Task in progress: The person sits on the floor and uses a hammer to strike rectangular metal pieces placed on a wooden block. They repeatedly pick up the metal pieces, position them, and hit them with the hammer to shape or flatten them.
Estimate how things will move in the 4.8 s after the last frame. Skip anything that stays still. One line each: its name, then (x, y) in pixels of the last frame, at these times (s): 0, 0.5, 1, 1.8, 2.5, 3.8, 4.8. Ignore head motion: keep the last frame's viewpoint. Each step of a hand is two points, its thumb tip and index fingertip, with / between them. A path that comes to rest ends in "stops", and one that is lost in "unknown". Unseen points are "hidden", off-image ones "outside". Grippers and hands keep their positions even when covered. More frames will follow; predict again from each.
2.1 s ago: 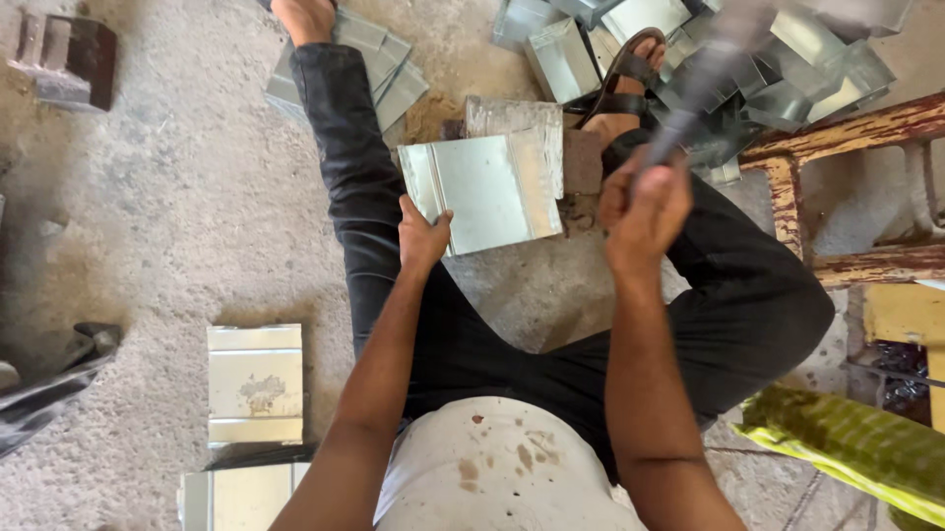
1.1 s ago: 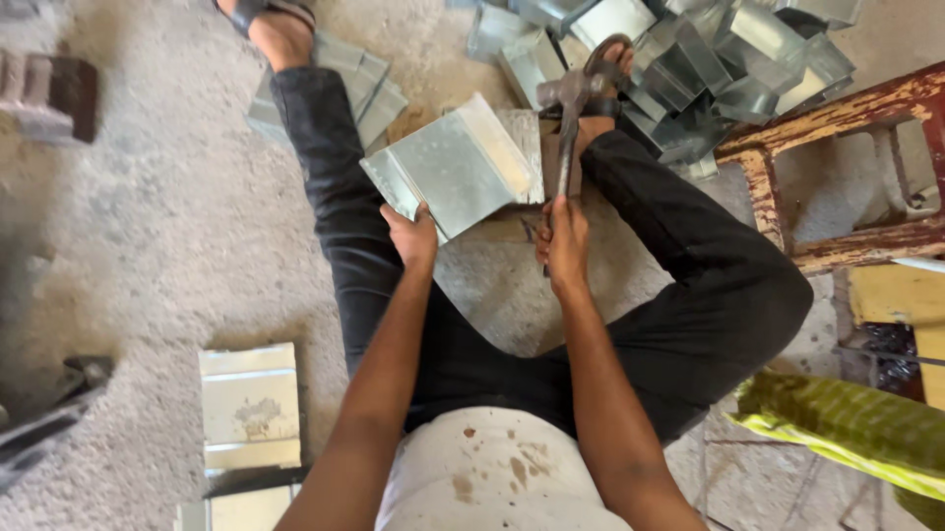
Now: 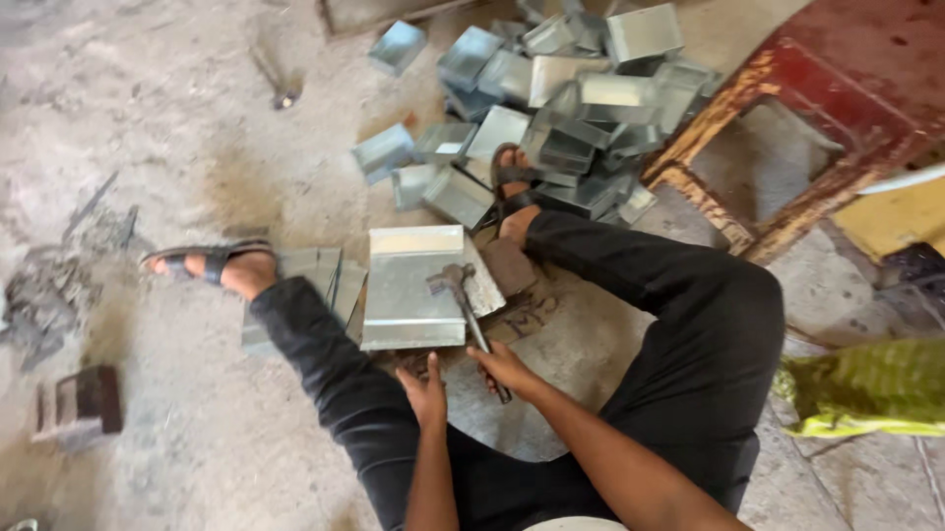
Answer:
ball-peen hammer: (470, 317) (492, 323) (488, 361) (488, 361) (488, 361) (488, 361) (495, 368)
creased rectangular metal sheet: (415, 288) (415, 288) (415, 288) (415, 288) (415, 288) (415, 288) (431, 352)
left hand: (435, 354)/(403, 354) (466, 360)/(404, 348) (454, 376)/(407, 352) (450, 400)/(396, 386) (451, 416)/(389, 406) (380, 418)/(348, 422) (408, 373)/(389, 383)
right hand: (471, 350)/(478, 357) (503, 322)/(501, 332) (511, 322)/(501, 334) (517, 333)/(522, 328) (530, 385)/(535, 359) (481, 405)/(490, 361) (490, 383)/(490, 363)

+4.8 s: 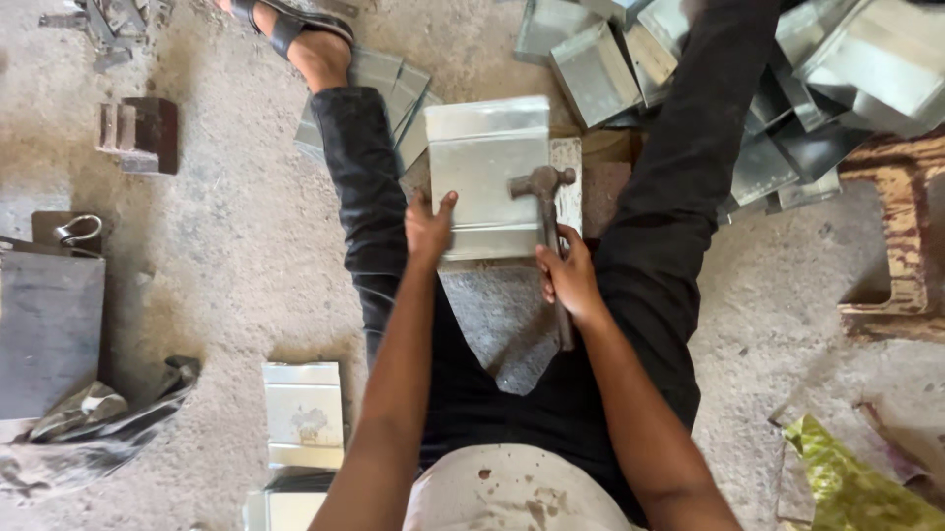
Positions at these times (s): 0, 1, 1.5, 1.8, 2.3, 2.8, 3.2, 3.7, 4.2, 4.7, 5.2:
ball-peen hammer: (552, 236) (539, 228) (516, 232) (515, 228) (521, 233) (544, 240) (788, 498) (755, 293) (538, 255) (595, 281) (814, 523)
creased rectangular metal sheet: (489, 178) (463, 185) (433, 173) (410, 177) (440, 171) (448, 170) (447, 167) (469, 159) (450, 167) (456, 166) (458, 167)
left hand: (455, 189)/(431, 188) (444, 162)/(404, 153) (407, 197)/(387, 187) (392, 212)/(390, 191) (463, 204)/(438, 209) (464, 202)/(447, 187) (465, 203)/(447, 189) (480, 199)/(475, 208) (465, 199)/(442, 187) (470, 202)/(455, 192) (471, 204)/(451, 190)
right hand: (538, 247)/(548, 225) (532, 247)/(549, 219) (512, 253)/(538, 213) (516, 247)/(533, 210) (517, 248)/(533, 214) (549, 263)/(547, 258) (731, 482)/(681, 385) (678, 345)/(657, 339) (552, 291)/(546, 314) (543, 307)/(553, 308) (722, 477)/(676, 395)

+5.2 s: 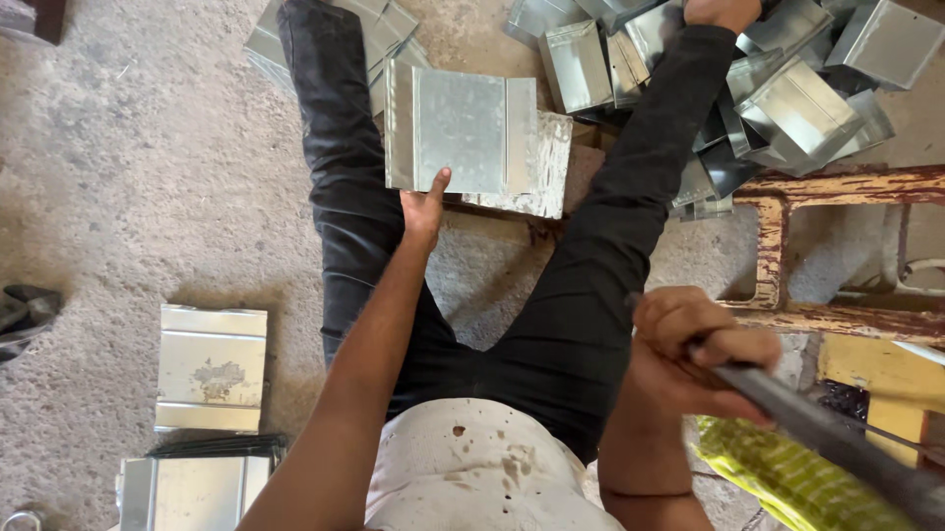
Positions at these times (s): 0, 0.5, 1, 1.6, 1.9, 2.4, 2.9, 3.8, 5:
ball-peen hammer: (827, 440) (653, 224) (520, 216) (523, 221) (745, 310) (564, 210) (579, 227) (555, 203) (525, 225)
creased rectangular metal sheet: (461, 130) (460, 131) (461, 121) (461, 129) (461, 152) (461, 152) (463, 135) (464, 146) (466, 147)
left hand: (449, 172)/(422, 155) (447, 172)/(424, 157) (445, 165)/(418, 154) (424, 131)/(383, 95) (424, 150)/(383, 116) (420, 153)/(378, 116) (420, 145)/(380, 108) (419, 149)/(379, 107) (421, 153)/(381, 115)
right hand: (742, 415)/(696, 353) (637, 303)/(598, 290) (522, 257)/(512, 278) (526, 256)/(519, 274) (655, 314)/(625, 309) (561, 260)/(552, 274) (545, 272)/(543, 276) (563, 261)/(550, 271) (537, 266)/(532, 274)

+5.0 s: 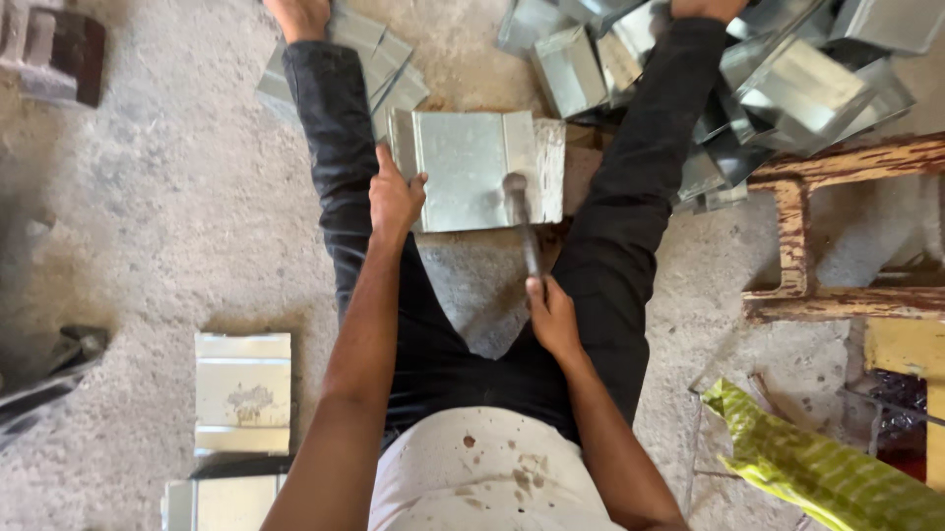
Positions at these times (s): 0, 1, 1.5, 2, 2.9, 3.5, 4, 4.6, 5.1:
ball-peen hammer: (527, 240) (785, 230) (556, 205) (582, 225) (579, 192) (533, 206) (654, 227) (796, 332) (792, 264)
creased rectangular metal sheet: (465, 170) (467, 173) (470, 176) (465, 178) (468, 182) (468, 188) (473, 185) (473, 194) (475, 194)
left hand: (423, 180)/(381, 148) (423, 184)/(385, 155) (426, 184)/(385, 155) (422, 190)/(387, 163) (423, 188)/(383, 159) (423, 192)/(386, 162) (427, 195)/(391, 168) (427, 202)/(394, 176) (428, 203)/(395, 176)
right hand: (542, 280)/(539, 288) (699, 293)/(662, 275) (570, 254)/(558, 270) (558, 270)/(556, 272) (587, 252)/(574, 266) (550, 245)/(545, 254) (604, 278)/(602, 261) (661, 303)/(647, 271) (707, 296)/(670, 271)

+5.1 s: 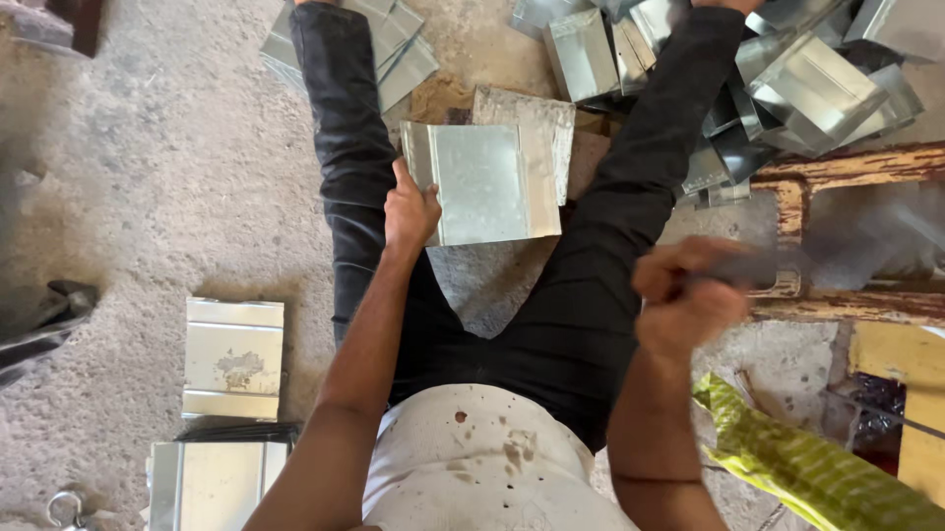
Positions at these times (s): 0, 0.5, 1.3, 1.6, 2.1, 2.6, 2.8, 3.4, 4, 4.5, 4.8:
ball-peen hammer: (797, 263) (586, 179) (700, 143) (675, 217) (834, 250) (599, 131) (762, 186) (730, 204) (576, 188) (578, 207) (578, 205)
creased rectangular metal sheet: (481, 183) (481, 192) (483, 183) (479, 186) (483, 186) (481, 181) (478, 165) (474, 160) (456, 148) (478, 139) (484, 155)
left hand: (434, 189)/(402, 159) (435, 194)/(403, 164) (435, 187)/(404, 158) (433, 189)/(402, 160) (437, 192)/(406, 165) (435, 185)/(404, 159) (434, 172)/(395, 143) (426, 168)/(391, 136) (415, 164)/(381, 139) (519, 206)/(535, 167) (511, 190)/(529, 158)
right hand: (713, 290)/(676, 265) (586, 242)/(577, 250) (648, 239)/(631, 228) (600, 240)/(604, 230) (713, 269)/(701, 233) (598, 214)/(586, 218) (654, 243)/(636, 231) (643, 270)/(627, 252) (575, 247)/(559, 259) (581, 245)/(559, 258) (572, 250)/(558, 266)

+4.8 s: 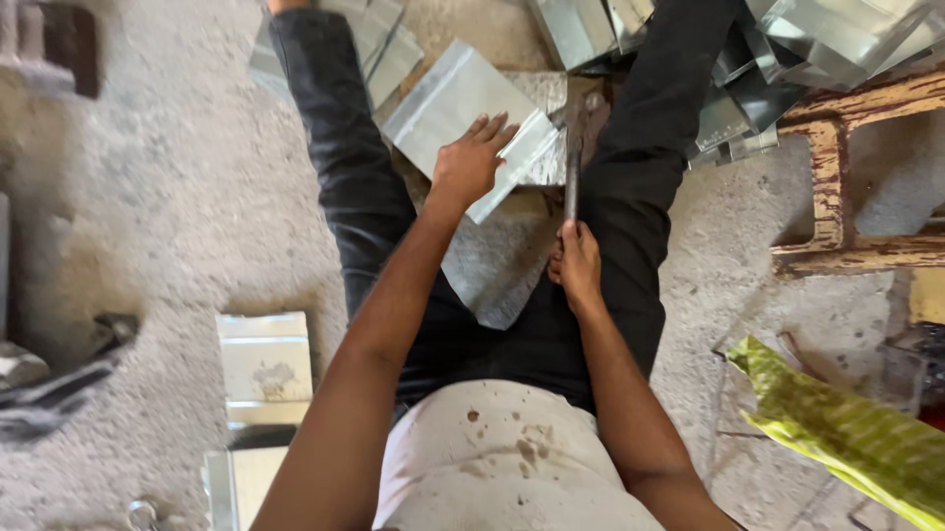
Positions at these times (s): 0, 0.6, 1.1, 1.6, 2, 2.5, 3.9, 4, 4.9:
ball-peen hammer: (573, 170) (581, 179) (589, 183) (550, 184) (568, 195) (557, 176) (536, 178) (540, 177) (522, 152)
creased rectangular metal sheet: (470, 130) (479, 144) (472, 140) (454, 122) (464, 139) (477, 146) (456, 140) (462, 142) (462, 148)
left hand: (503, 163)/(517, 126) (521, 148)/(517, 112) (508, 130)/(491, 92) (505, 112)/(502, 69) (497, 110)/(492, 73) (498, 123)/(492, 83) (479, 117)/(471, 80) (478, 117)/(472, 79) (479, 129)/(466, 91)
right hand: (571, 219)/(560, 236) (569, 231)/(562, 246) (564, 237)/(557, 244) (535, 242)/(532, 242) (543, 239)/(552, 250) (543, 225)/(542, 228) (525, 222)/(522, 227) (528, 221)/(525, 226) (514, 184)/(524, 175)

